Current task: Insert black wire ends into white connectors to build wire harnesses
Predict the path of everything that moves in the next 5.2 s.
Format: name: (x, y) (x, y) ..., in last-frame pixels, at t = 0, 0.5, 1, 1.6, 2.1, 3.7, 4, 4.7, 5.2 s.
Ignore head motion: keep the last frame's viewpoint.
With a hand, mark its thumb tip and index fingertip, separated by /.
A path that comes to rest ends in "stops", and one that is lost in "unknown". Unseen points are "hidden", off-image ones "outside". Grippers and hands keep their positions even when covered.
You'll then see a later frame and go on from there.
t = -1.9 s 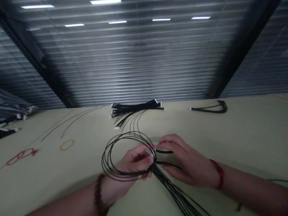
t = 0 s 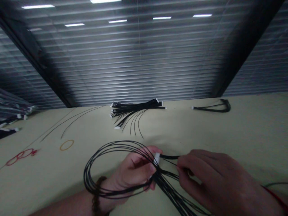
black wire bundle with white connector: (158, 172) (160, 175) (153, 161) (157, 166) (155, 164) (158, 170) (150, 156) (158, 168) (158, 168)
left hand: (159, 168)/(161, 155) (163, 172)/(163, 164) (154, 155)/(153, 145) (159, 160)/(158, 150) (158, 159)/(157, 149) (158, 168)/(158, 154) (152, 152)/(151, 143) (157, 165)/(157, 151) (159, 165)/(157, 152)
right hand: (183, 168)/(184, 176) (177, 166)/(179, 178) (192, 179)/(201, 195) (200, 151)/(201, 170) unknown

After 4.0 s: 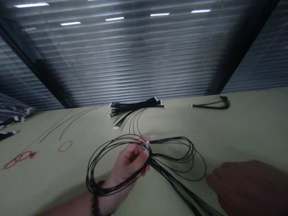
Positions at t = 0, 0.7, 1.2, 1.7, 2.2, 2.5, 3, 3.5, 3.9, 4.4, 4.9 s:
black wire bundle with white connector: (150, 156) (157, 167) (158, 167) (155, 163) (154, 163) (155, 168) (157, 169) (159, 169) (159, 168) (155, 164) (157, 166)
left hand: (152, 151)/(150, 142) (157, 165)/(157, 150) (159, 164)/(157, 151) (156, 159)/(155, 147) (154, 157)/(154, 146) (154, 163)/(156, 149) (155, 165)/(157, 149) (159, 167)/(157, 154) (162, 165)/(158, 153) (157, 159)/(155, 148) (158, 159)/(158, 145)

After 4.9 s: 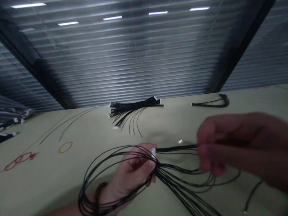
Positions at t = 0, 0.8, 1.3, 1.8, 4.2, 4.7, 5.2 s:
black wire bundle with white connector: (156, 166) (160, 174) (163, 180) (150, 156) (157, 171) (157, 172) (153, 160)
left hand: (157, 159)/(157, 144) (161, 171)/(159, 159) (161, 176)/(161, 163) (152, 152)/(148, 143) unknown

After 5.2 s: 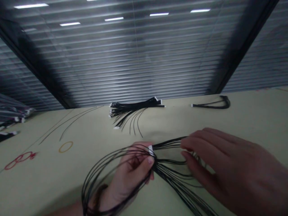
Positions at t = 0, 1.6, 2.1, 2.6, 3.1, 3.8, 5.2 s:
black wire bundle with white connector: (155, 161) (156, 162) (162, 173) (164, 175) (165, 177) (165, 179) (164, 179)
left hand: (154, 157)/(152, 148) (154, 160)/(151, 149) (157, 169)/(157, 156) (159, 175)/(158, 161) (161, 176)/(161, 163) (162, 176)/(160, 162) (159, 174)/(157, 161)

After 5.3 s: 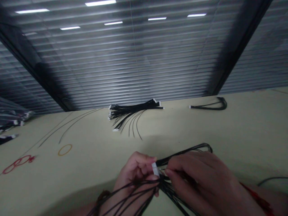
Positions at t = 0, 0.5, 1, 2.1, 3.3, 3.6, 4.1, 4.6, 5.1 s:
black wire bundle with white connector: (161, 180) (163, 184) (163, 183) (163, 185) (163, 186) (164, 189) (166, 192) (151, 161) (153, 164)
left hand: (157, 176)/(156, 163) (157, 182)/(157, 168) (157, 181)/(157, 168) (159, 182)/(156, 169) (159, 182)/(155, 168) (159, 188)/(155, 176) (162, 192)/(160, 177) (151, 155)/(146, 148) (153, 160)/(147, 152)
right hand: (176, 169)/(174, 180) (173, 168)/(173, 180) (176, 173)/(176, 187) (169, 172)/(165, 176) (179, 175)/(175, 189) (179, 177)/(174, 188) (175, 185)/(173, 195) (191, 168)/(197, 182) (170, 171)/(169, 181)

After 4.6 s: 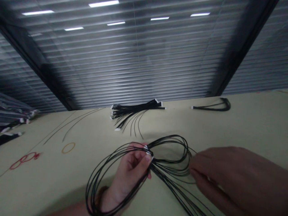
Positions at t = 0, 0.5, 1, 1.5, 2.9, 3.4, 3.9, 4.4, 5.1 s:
black wire bundle with white connector: (152, 161) (154, 163) (154, 164) (154, 166) (156, 164) (158, 167) (155, 163) (155, 166) (160, 175)
left hand: (153, 154)/(148, 148) (155, 159)/(148, 151) (155, 160)/(149, 153) (153, 163)/(149, 153) (154, 160)/(150, 154) (157, 164)/(152, 157) (156, 161)/(150, 154) (156, 163)/(150, 156) (158, 172)/(155, 161)
right hand: (193, 169)/(198, 182) (171, 171)/(170, 181) (241, 109)/(205, 117) (191, 163)/(194, 170) (177, 171)/(174, 175) (173, 180)/(169, 187) unknown

